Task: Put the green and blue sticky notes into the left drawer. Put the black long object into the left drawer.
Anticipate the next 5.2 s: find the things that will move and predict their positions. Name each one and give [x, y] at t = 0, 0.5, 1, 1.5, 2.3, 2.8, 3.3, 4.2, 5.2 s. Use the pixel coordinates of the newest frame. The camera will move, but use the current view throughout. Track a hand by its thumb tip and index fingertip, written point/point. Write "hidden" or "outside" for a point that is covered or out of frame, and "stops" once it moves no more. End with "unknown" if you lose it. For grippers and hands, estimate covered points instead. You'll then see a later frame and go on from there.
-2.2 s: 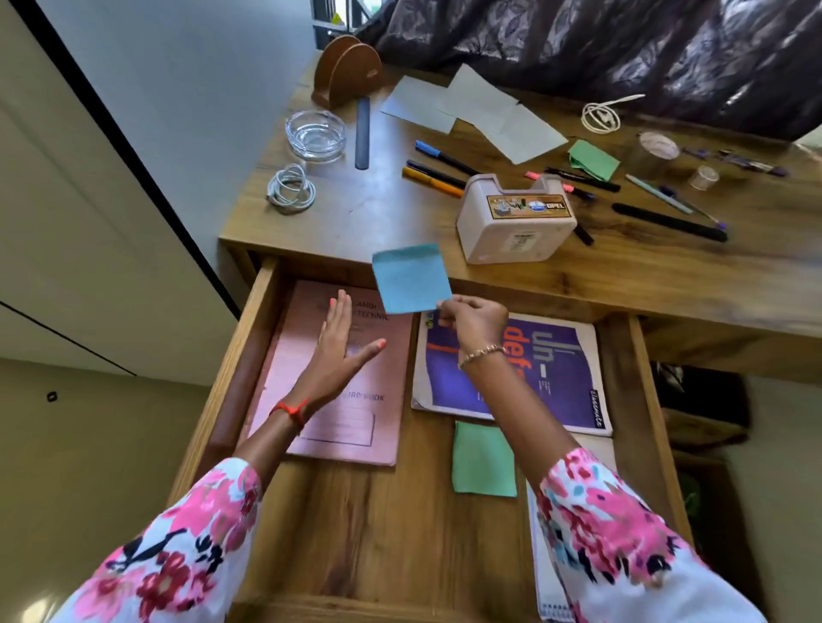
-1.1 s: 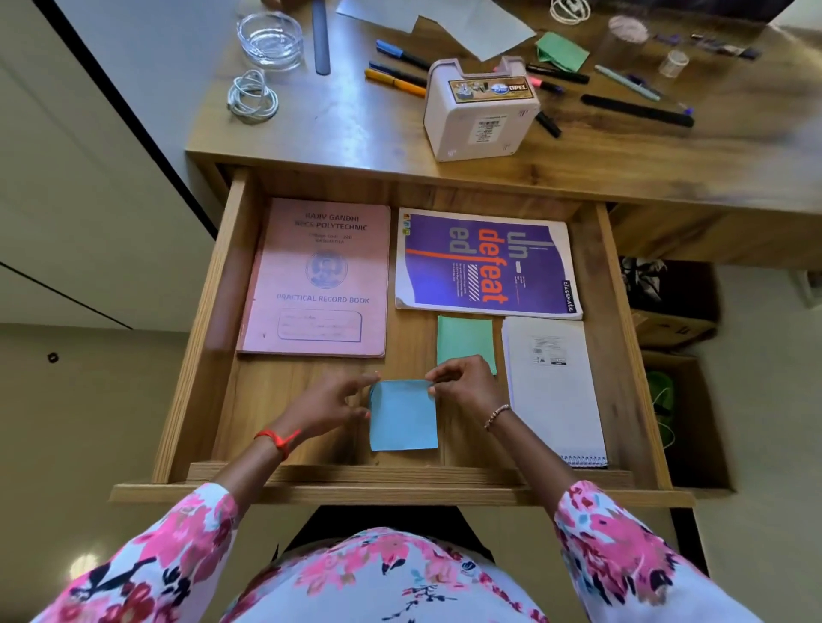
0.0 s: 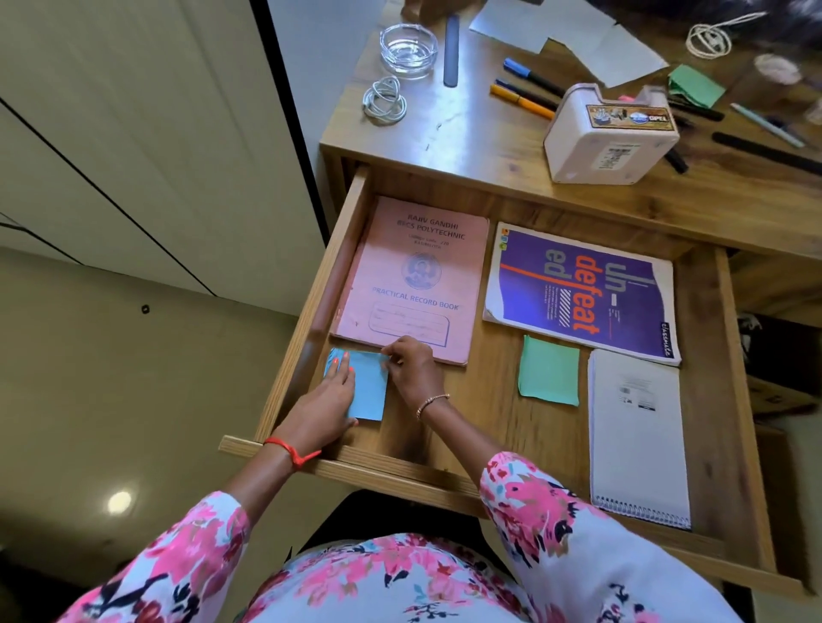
long flat black strip: [451, 50] [451, 50] [451, 50] [451, 50] [453, 60] [497, 227] [485, 387] [473, 402] [469, 372]
left hand: [359, 408]/[352, 353] [363, 404]/[355, 349] [441, 188]/[433, 156] [442, 165]/[439, 130] [445, 166]/[439, 131] [451, 206]/[446, 164] [483, 371]/[486, 317] [469, 394]/[466, 388] [476, 401]/[466, 390]
right hand: [391, 361]/[386, 353] [392, 359]/[388, 352] [475, 194]/[475, 199] [458, 98]/[464, 107] [464, 86]/[461, 88] [494, 296]/[504, 291] [491, 436]/[494, 438] [487, 411]/[485, 409] [492, 416]/[493, 415]

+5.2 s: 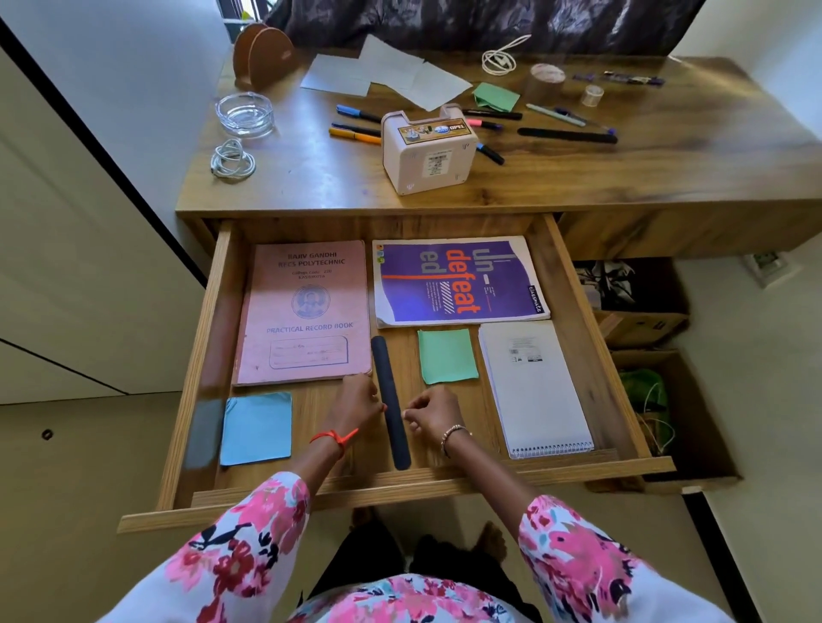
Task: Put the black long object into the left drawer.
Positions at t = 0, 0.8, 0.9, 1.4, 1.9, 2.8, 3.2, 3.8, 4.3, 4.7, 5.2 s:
long flat black strip: [568, 135] [568, 135] [568, 135] [568, 135] [568, 135] [563, 132] [559, 134] [580, 141] [612, 184] [572, 305] [478, 374]
left hand: [386, 401]/[376, 395] [611, 278]/[598, 253] [624, 260]/[615, 238] [625, 199]/[610, 179] [602, 206]/[582, 188] [617, 170]/[567, 159] [615, 170]/[566, 157] [625, 166]/[568, 155] [562, 259]/[544, 231] [507, 381]/[483, 349] [442, 421]/[411, 371]
right hand: [404, 410]/[406, 409] [691, 280]/[680, 283] [712, 259]/[702, 265] [713, 194]/[702, 199] [683, 170]/[674, 176] [586, 132]/[582, 128] [584, 133]/[579, 138] [591, 144]/[588, 138] [600, 188]/[612, 193] [560, 317]/[576, 311] [476, 381]/[472, 373]

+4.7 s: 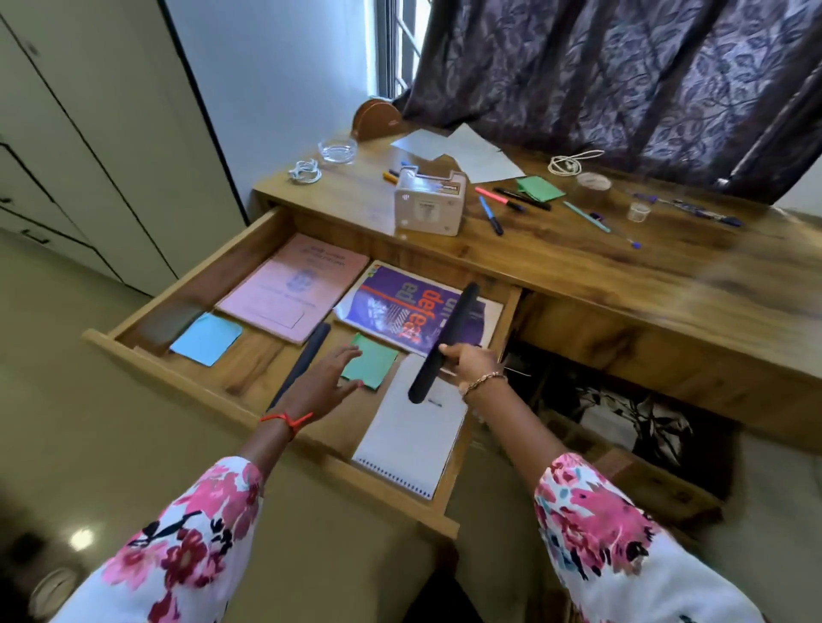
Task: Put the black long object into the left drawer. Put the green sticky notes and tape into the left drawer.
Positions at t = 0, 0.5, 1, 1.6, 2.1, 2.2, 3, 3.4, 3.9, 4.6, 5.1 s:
long flat black strip: [443, 343] [358, 372] [325, 378] [319, 382] [323, 382] [322, 383] [323, 364] stops
left hand: [361, 380]/[361, 348] [306, 391]/[310, 343] [283, 395]/[304, 345] [273, 390]/[303, 346] [264, 392]/[298, 347] [265, 390]/[299, 347] [389, 312]/[397, 295] [524, 304]/[516, 279] [594, 278]/[578, 242] [563, 266]/[553, 233] [574, 240]/[553, 218]
right hand: [437, 353]/[444, 349] [351, 376]/[358, 374] [320, 378]/[328, 378] [312, 380]/[320, 380] [314, 377]/[321, 379] [315, 376]/[320, 380] [450, 350]/[451, 360] [598, 353]/[601, 364] [659, 305]/[661, 310] [638, 254]/[637, 265] [627, 198]/[633, 212]

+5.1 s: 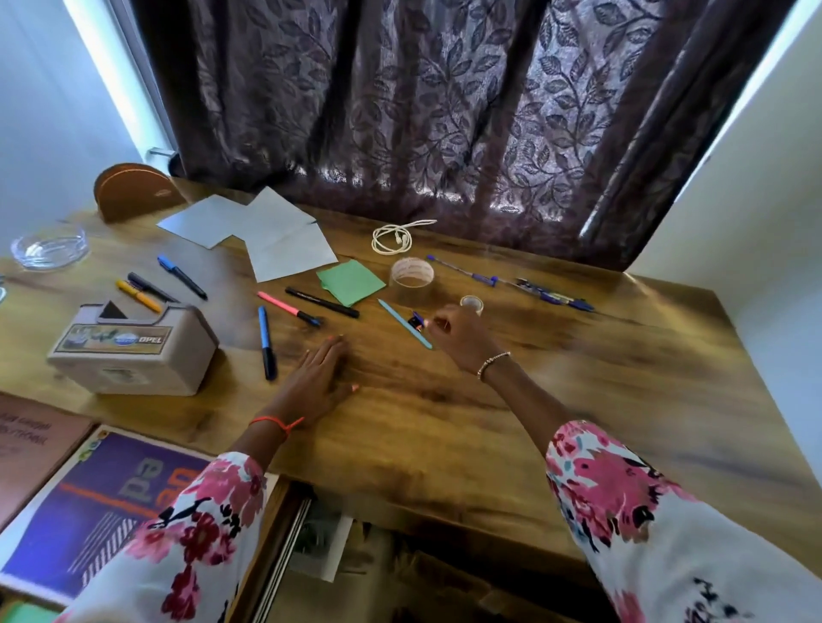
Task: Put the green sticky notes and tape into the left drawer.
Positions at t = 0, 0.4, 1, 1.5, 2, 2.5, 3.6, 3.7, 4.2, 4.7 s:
green sticky note: [351, 281] [351, 281] [343, 281] [355, 261] [333, 328] outside outside outside outside outside
left hand: [365, 386]/[347, 342] [362, 371]/[345, 332] [359, 369]/[345, 329] [360, 370]/[347, 332] [289, 441]/[285, 418] outside outside outside outside outside
right hand: [428, 320]/[436, 343] [361, 275]/[370, 270] [342, 295]/[370, 258] [378, 257]/[374, 237] [358, 350]/[350, 334] outside outside outside outside outside

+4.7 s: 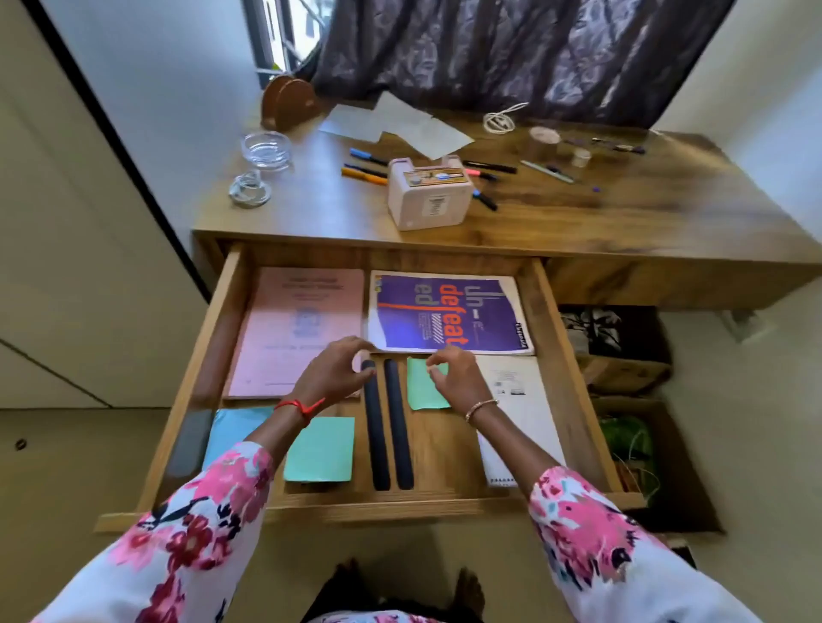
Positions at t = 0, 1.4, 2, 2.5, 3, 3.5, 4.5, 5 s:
small clear tape roll: [581, 158] [581, 158] [581, 158] [581, 158] [584, 154] [608, 159] [530, 339] [473, 426]
left hand: [372, 369]/[372, 347] [622, 248]/[610, 215] [593, 230]/[574, 204] [604, 202]/[555, 189] [603, 196]/[556, 186] [604, 200]/[558, 187] [471, 382]/[443, 357] [438, 450]/[413, 412]
right hand: [433, 369]/[429, 369] [695, 242]/[688, 237] [652, 194]/[646, 194] [616, 161]/[613, 157] [592, 158]/[588, 153] [614, 164]/[604, 166] [515, 354]/[517, 352] [464, 442]/[463, 439]

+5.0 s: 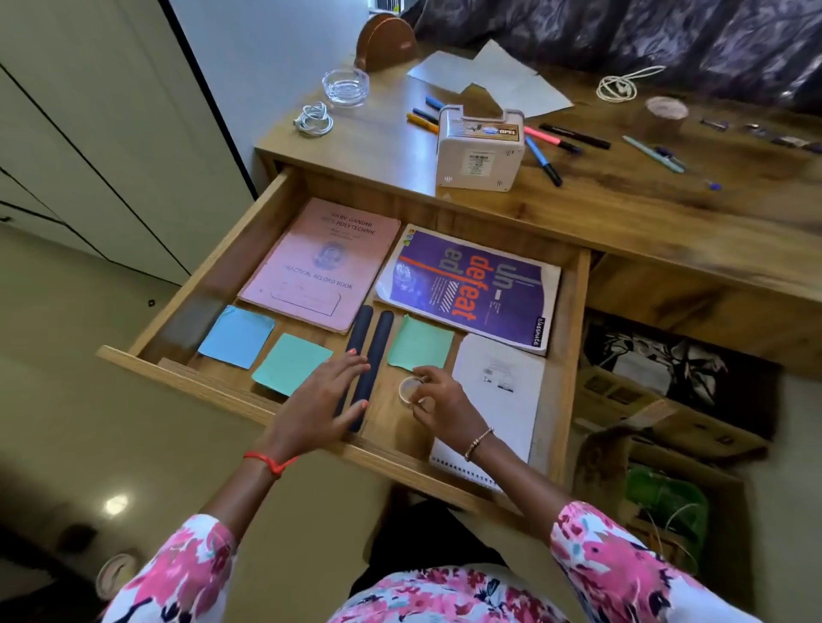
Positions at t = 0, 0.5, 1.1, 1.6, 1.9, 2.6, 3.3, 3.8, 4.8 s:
small clear tape roll: [412, 390] [391, 401] [353, 396] [310, 389] [310, 389] [310, 389] [310, 389] hidden hidden
wooden desk drawer: [379, 334] [379, 334] [379, 334] [402, 333] [404, 317] [418, 274] [422, 251] [425, 239] [415, 214]
left hand: [368, 399]/[368, 359] [348, 403]/[363, 365] [321, 412]/[340, 370] [275, 414]/[303, 381] [292, 396]/[317, 361] [354, 286]/[369, 256] [394, 219]/[384, 159] [390, 225]/[381, 190] [388, 225]/[392, 180]
right hand: [413, 408]/[414, 406] [393, 424]/[393, 412] [348, 408]/[367, 389] [324, 412]/[348, 399] [337, 383]/[358, 371] [372, 288]/[398, 263] [428, 241]/[473, 196] [464, 244]/[484, 213] [472, 231]/[481, 212]

